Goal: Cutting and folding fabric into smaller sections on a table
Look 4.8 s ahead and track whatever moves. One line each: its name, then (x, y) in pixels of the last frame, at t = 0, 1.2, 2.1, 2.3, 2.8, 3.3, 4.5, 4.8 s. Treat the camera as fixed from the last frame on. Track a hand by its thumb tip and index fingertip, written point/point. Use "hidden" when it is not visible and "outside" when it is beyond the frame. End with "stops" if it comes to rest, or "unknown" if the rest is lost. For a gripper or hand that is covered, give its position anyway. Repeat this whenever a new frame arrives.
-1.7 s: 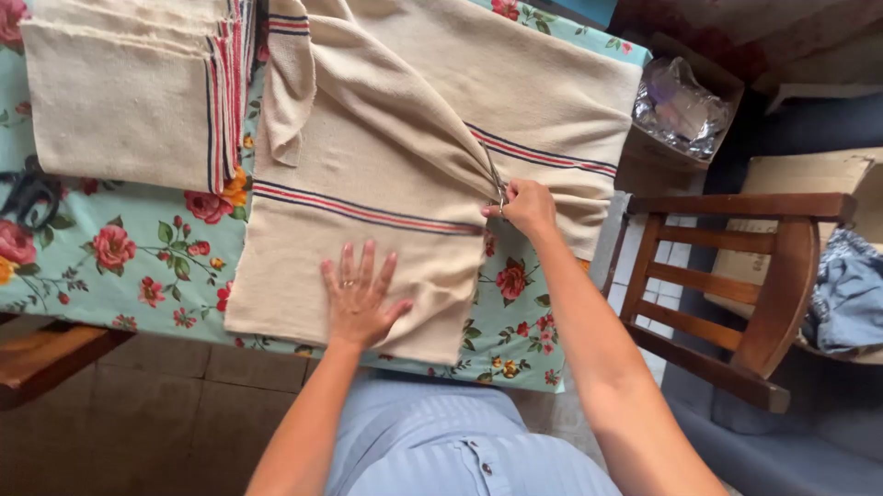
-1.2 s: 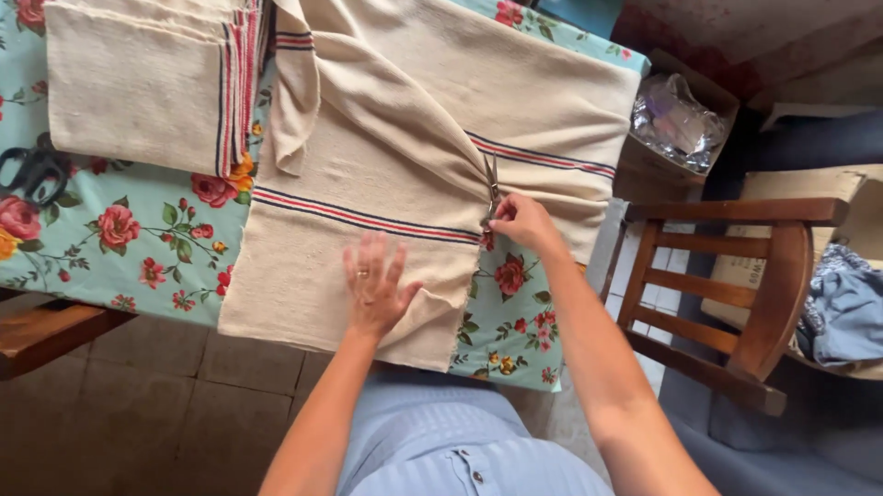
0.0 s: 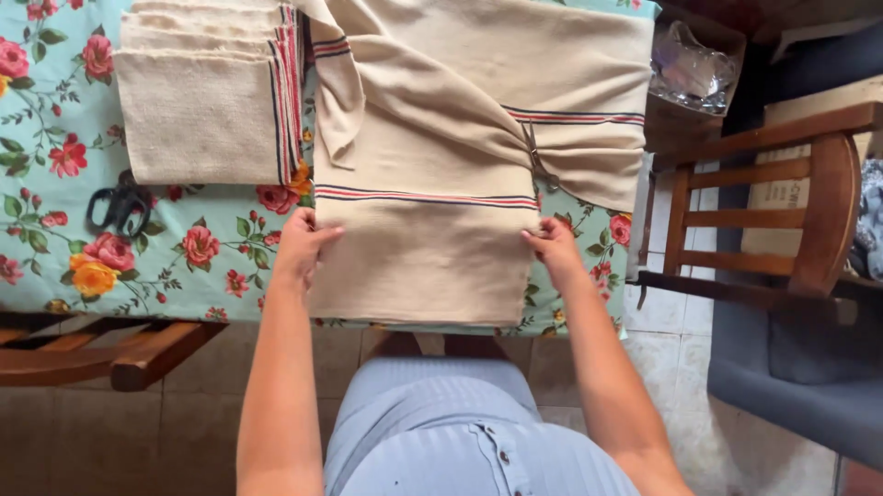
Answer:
beige striped cut fabric piece: (425, 227) (421, 218) (449, 122) (429, 152) (424, 218) (427, 221) (496, 141) (436, 193)
left hand: (344, 233)/(320, 220) (311, 216)/(306, 217) (256, 90)/(229, 69) (291, 206)/(283, 198) (339, 265)/(317, 265) (381, 272)/(364, 214) (327, 170)/(351, 184) (363, 289)/(376, 290)
right hand: (519, 234)/(528, 227) (517, 242)/(522, 239) (622, 159)/(656, 137) (587, 237)/(594, 222) (527, 268)/(529, 267) (493, 260)/(498, 234) (671, 177)/(646, 199) (496, 278)/(492, 283)

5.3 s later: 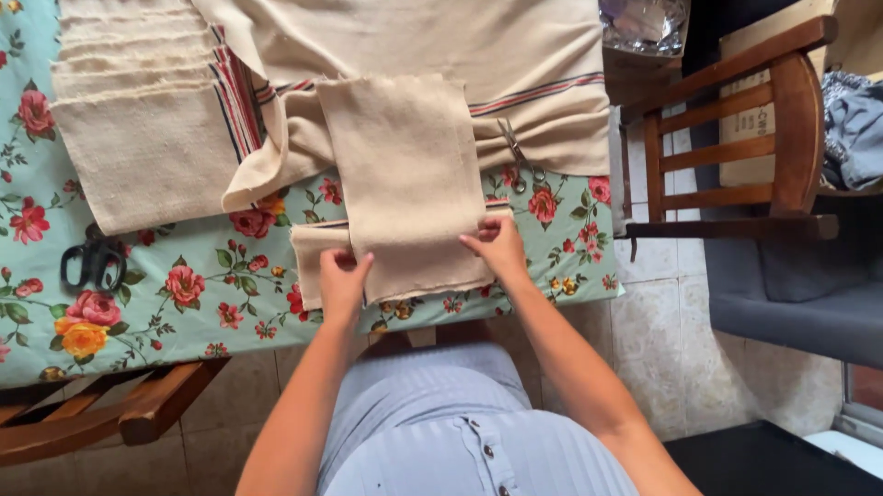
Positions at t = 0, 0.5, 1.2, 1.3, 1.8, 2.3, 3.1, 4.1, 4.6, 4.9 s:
beige striped cut fabric piece: (410, 190) (423, 198) (422, 198) (422, 199) (417, 181) (419, 173) (414, 167) (405, 120) stops
left hand: (375, 256)/(348, 254) (371, 247)/(368, 250) (357, 125)/(341, 121) (351, 122)/(343, 123) (342, 97)/(343, 95) (377, 259)/(390, 250) (371, 248)/(381, 238) (359, 149)/(351, 154) (345, 92)/(330, 76) (336, 90)/(339, 90)
right hand: (459, 241)/(483, 226) (494, 248)/(498, 244) (458, 106)/(470, 103) (453, 109)/(464, 104) (459, 87)/(467, 84) (499, 231)/(493, 227) (485, 245)/(474, 223) (464, 116)/(463, 96) (447, 77)/(457, 75) (459, 54)/(467, 57)

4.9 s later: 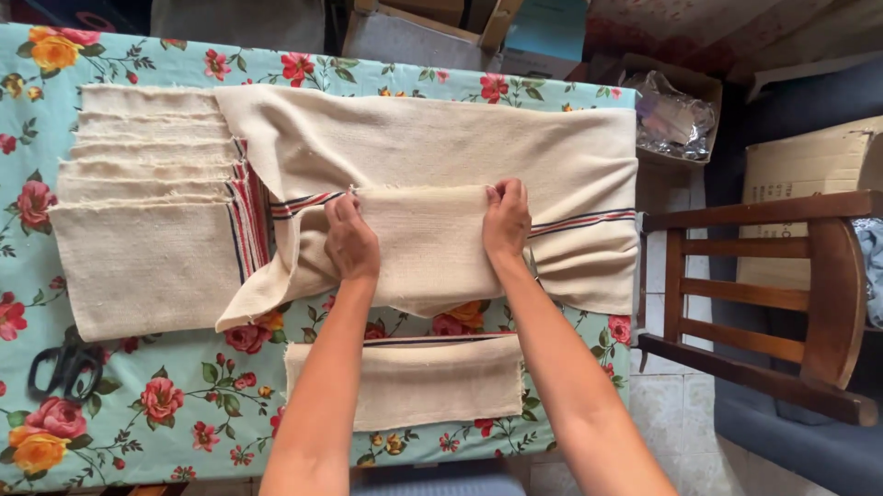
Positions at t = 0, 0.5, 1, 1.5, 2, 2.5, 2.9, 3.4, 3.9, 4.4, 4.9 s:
beige striped cut fabric piece: (428, 245) (425, 242) (418, 245) (431, 229) (509, 340) (460, 434) (455, 464) (451, 423) (411, 406) (243, 347) (166, 272)
left hand: (354, 208)/(357, 207) (396, 227)/(400, 205) (390, 264)/(346, 247) (396, 275)/(354, 240) (447, 362)/(418, 327) (406, 453)/(384, 442) (373, 493)/outside (382, 434)/(380, 428) (331, 434)/(339, 406) (163, 375)/(163, 338) (93, 304)/(63, 272)
right hand: (488, 187)/(496, 190) (455, 218)/(452, 202) (418, 281)/(425, 234) (417, 271)/(434, 243) (582, 355)/(549, 308) (551, 453)/(527, 398) (583, 492)/(565, 446) (546, 408)/(538, 413) (487, 394)/(483, 376) (301, 350)/(307, 308) (218, 289)/(243, 226)

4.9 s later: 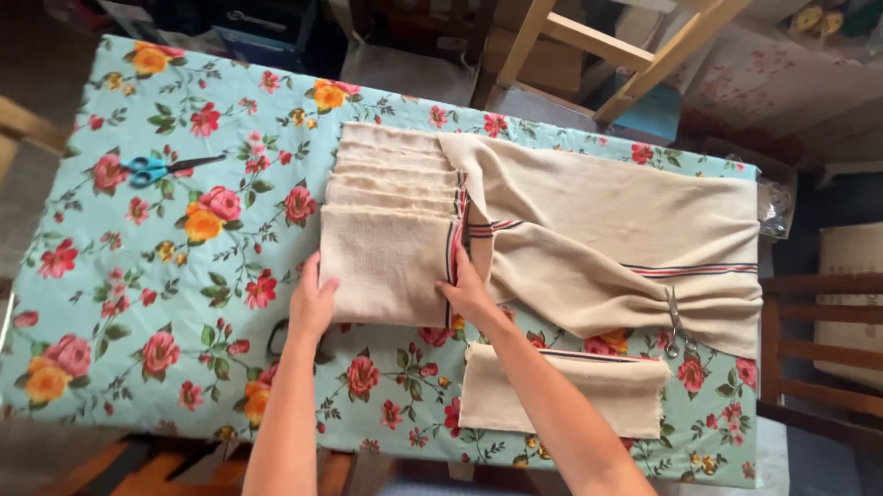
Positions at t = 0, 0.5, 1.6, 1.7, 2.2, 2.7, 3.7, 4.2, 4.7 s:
beige striped cut fabric piece: (388, 267) (388, 268) (388, 271) (387, 272) (383, 268) (398, 263) (412, 285) stops
narrow folded beige fabric strip: (566, 394) (566, 394) (566, 394) (566, 394) (566, 394) (566, 394) (569, 398) (584, 405) (592, 400)
left hand: (337, 284)/(319, 256) (336, 283)/(320, 250) (322, 301)/(319, 293) (321, 306)/(319, 296) (364, 273)/(368, 244) (400, 271)/(381, 232) (492, 361)/(485, 354) (485, 398)/(494, 390) (482, 367)/(485, 358)
right hand: (433, 285)/(455, 237) (442, 292)/(465, 247) (435, 315)/(454, 314) (434, 317)/(455, 317) (409, 286)/(410, 260) (411, 278)/(425, 238) (652, 388)/(663, 367) (679, 415)/(680, 401) (706, 387)/(703, 379)

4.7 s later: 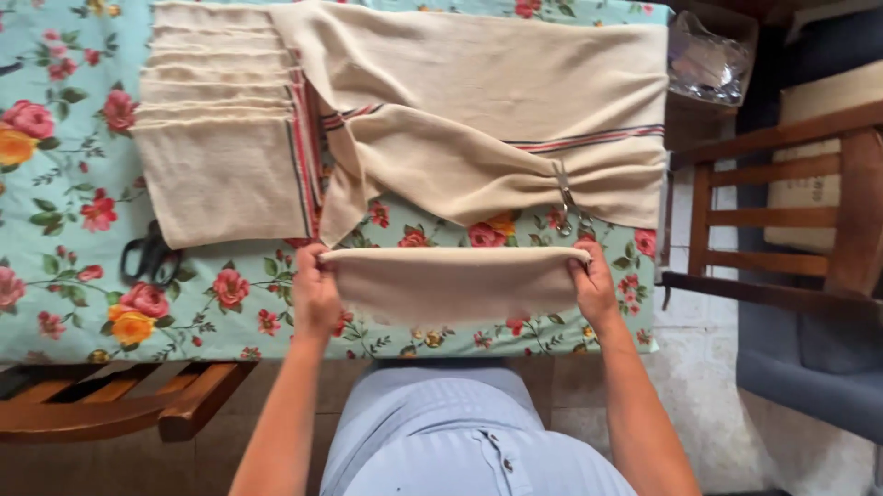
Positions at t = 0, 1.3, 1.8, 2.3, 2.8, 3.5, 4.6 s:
small silver scissors: (566, 197) (591, 209) (570, 221) (706, 219) (602, 247) (599, 270) (580, 293)
large beige striped fabric: (483, 117) (471, 138) (470, 135) (496, 159) (500, 177) (490, 169) (502, 189)
narrow folded beige fabric strip: (453, 282) (456, 302) stops
left hand: (325, 261)/(329, 252) (322, 215)/(311, 206) (347, 171)/(342, 163) (357, 228)/(352, 203) (343, 260)/(337, 243) (310, 199)/(305, 173) (366, 267)/(349, 271)
right hand: (575, 257)/(572, 249) (584, 231)/(603, 215) (573, 238)/(569, 213) (670, 214)/(677, 217) (584, 246)/(599, 255) (592, 256)/(588, 272) (566, 273)/(577, 278)

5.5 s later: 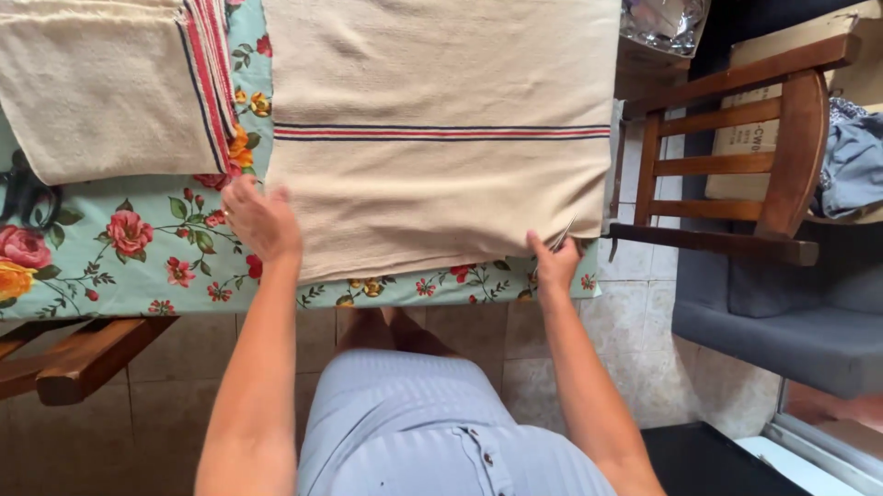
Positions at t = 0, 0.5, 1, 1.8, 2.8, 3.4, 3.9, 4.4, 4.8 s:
small silver scissors: (560, 240) (538, 244) (530, 235) (545, 255) (522, 248) (546, 263) (512, 254) (540, 263) (550, 276)
left hand: (282, 188)/(254, 183) (364, 272)/(366, 264) (427, 265)/(431, 258) (301, 123)/(265, 118) (348, 213)/(314, 172) (272, 184)/(261, 192) (267, 231)/(258, 234) (444, 284)/(461, 270) (486, 270)/(488, 269)
right hand: (525, 233)/(546, 233) (506, 238)/(533, 241) (500, 246)/(530, 245) (521, 248)/(536, 254) (482, 249)/(511, 250) (518, 250)/(530, 260) (489, 263)/(502, 247) (523, 277)/(527, 246) (546, 275)/(544, 258)

